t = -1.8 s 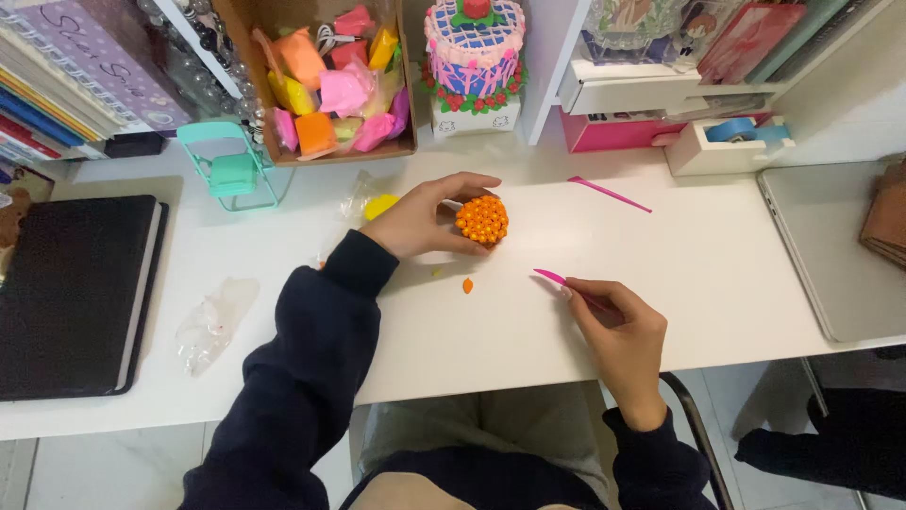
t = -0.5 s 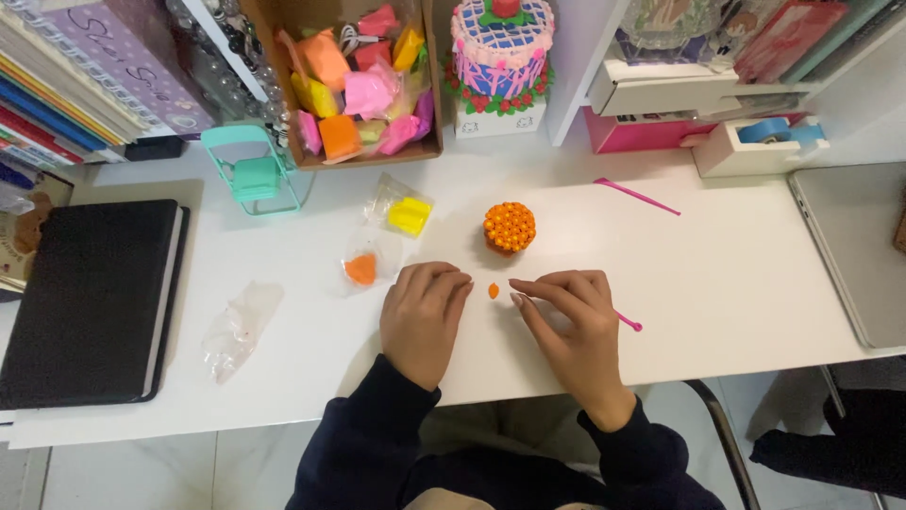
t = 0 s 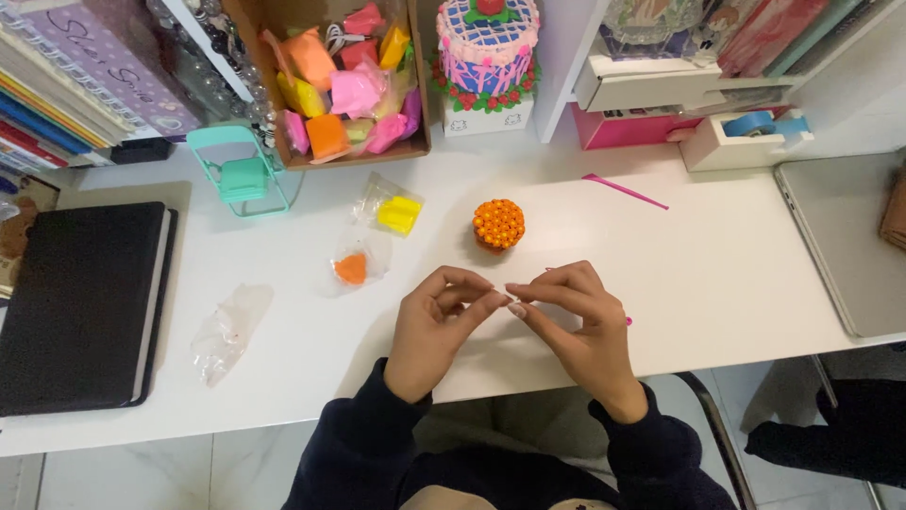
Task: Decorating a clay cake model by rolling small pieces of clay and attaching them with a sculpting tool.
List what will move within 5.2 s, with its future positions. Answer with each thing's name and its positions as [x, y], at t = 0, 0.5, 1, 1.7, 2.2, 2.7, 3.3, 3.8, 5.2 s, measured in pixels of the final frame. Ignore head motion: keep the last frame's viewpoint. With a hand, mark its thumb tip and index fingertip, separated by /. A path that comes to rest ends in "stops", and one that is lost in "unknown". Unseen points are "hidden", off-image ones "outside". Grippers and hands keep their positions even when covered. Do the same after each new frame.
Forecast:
small yellow clay piece: [504, 296] [514, 307] hidden hidden hidden hidden hidden hidden [441, 276]
left hand: [501, 300]/[489, 286] [511, 317]/[499, 288] [509, 307]/[497, 279] [452, 271]/[447, 271] [484, 292]/[483, 281] [496, 292]/[495, 284] [495, 290]/[500, 282] [495, 292]/[501, 283] [513, 328]/[522, 326]
right hand: [512, 305]/[511, 289] [521, 316]/[520, 307] [541, 294]/[542, 290] [550, 316]/[531, 289] [550, 324]/[530, 293] [557, 313]/[533, 281] [550, 325]/[528, 286] [572, 311]/[548, 279] [510, 332]/[514, 329]

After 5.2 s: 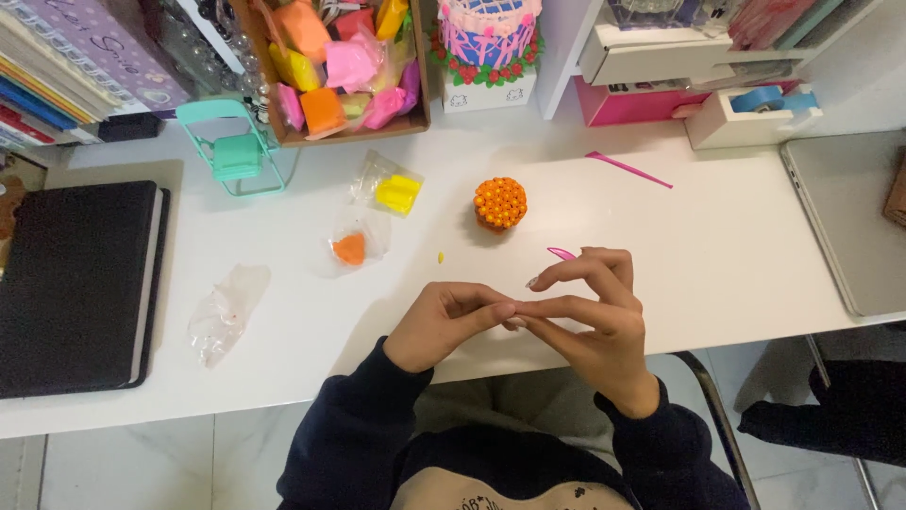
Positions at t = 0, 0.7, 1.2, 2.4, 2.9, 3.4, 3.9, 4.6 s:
left hand: [515, 310]/[524, 308] [505, 294]/[511, 291] [506, 290]/[510, 288] [507, 293]/[512, 287] [508, 293]/[512, 287] [507, 292]/[512, 288] [507, 291]/[513, 286] [502, 293]/[507, 295]
right hand: [512, 313]/[517, 310] [611, 267]/[561, 269] [572, 314]/[556, 277] [613, 305]/[564, 279] [628, 283]/[550, 267] [618, 284]/[541, 269] [584, 303]/[546, 267] [507, 293]/[509, 288]

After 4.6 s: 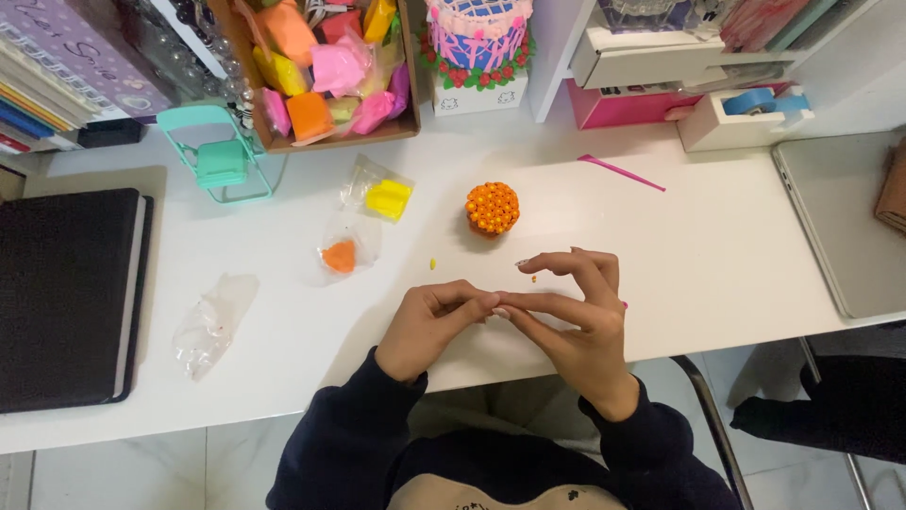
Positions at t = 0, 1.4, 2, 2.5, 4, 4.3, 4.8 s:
right hand: [499, 302]/[501, 297] [567, 300]/[564, 283] [584, 330]/[553, 283] [629, 331]/[566, 288] [598, 317]/[538, 275] [571, 332]/[542, 274] [506, 314]/[512, 292]

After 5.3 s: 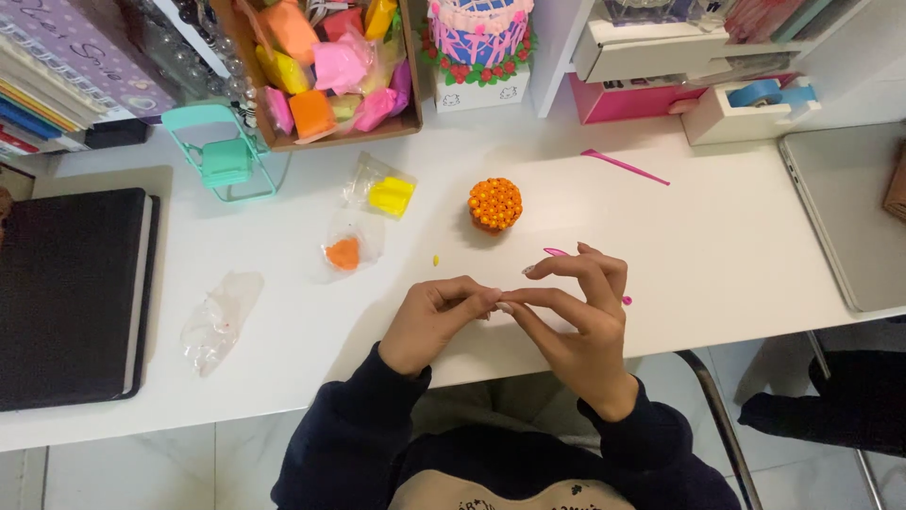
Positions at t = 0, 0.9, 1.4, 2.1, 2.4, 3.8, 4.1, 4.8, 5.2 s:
right hand: [504, 298]/[506, 296] [567, 286]/[569, 280] [572, 310]/[559, 281] [622, 314]/[574, 278] [606, 315]/[564, 279] [574, 330]/[538, 272] [573, 335]/[541, 273] [501, 306]/[505, 294] [514, 296]/[517, 294]

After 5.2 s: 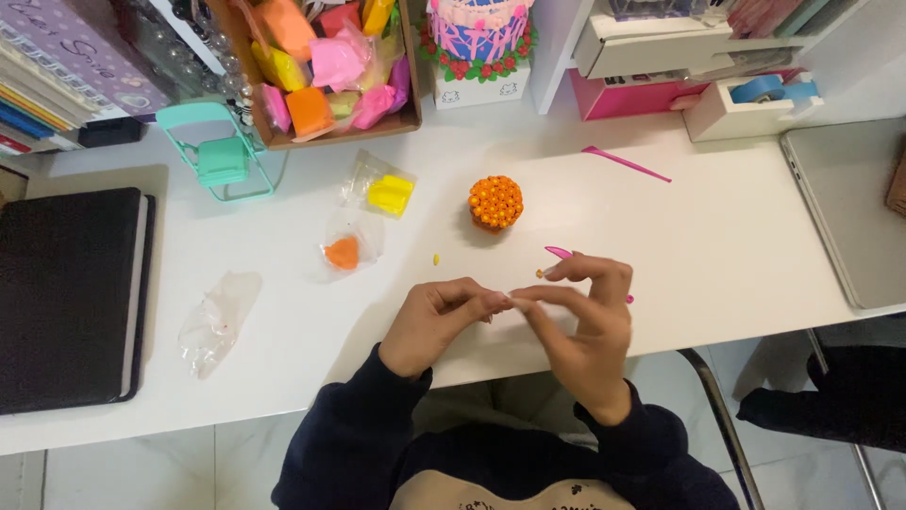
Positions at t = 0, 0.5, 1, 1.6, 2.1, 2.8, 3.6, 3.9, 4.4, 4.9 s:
right hand: [515, 297]/[517, 295] [571, 274]/[578, 274] [579, 306]/[570, 278] [591, 324]/[575, 282] [607, 330]/[574, 284] [632, 291]/[566, 263] [617, 290]/[561, 268] [657, 282]/[565, 270] [630, 264]/[539, 269] [621, 270]/[536, 271]

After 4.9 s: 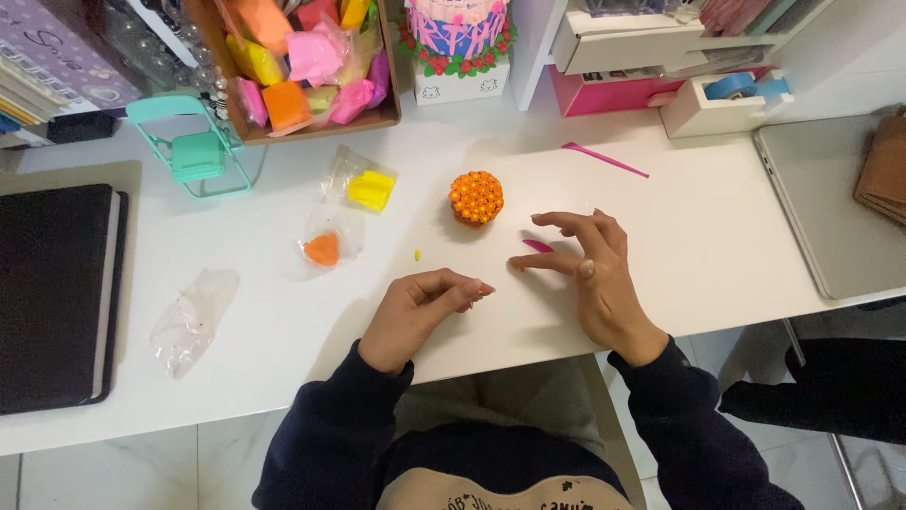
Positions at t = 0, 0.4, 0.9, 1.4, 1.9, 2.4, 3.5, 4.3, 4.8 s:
small orange clay piece: [486, 289] [485, 290] [486, 289] [484, 288] [479, 291] hidden [452, 274] stops
left hand: [481, 286]/[487, 290] [480, 286]/[487, 290] [481, 287]/[486, 290] [476, 286]/[484, 288] [475, 289]/[483, 289] [480, 280]/[477, 271] [464, 273]/[467, 261] stops
right hand: [596, 261]/[516, 265] [577, 275]/[520, 264] [577, 276]/[517, 260] [479, 300]/[486, 282] [482, 288]/[486, 287] [551, 274]/[555, 269] [605, 320]/[563, 287] [576, 328]/[523, 270] [569, 328]/[520, 269]

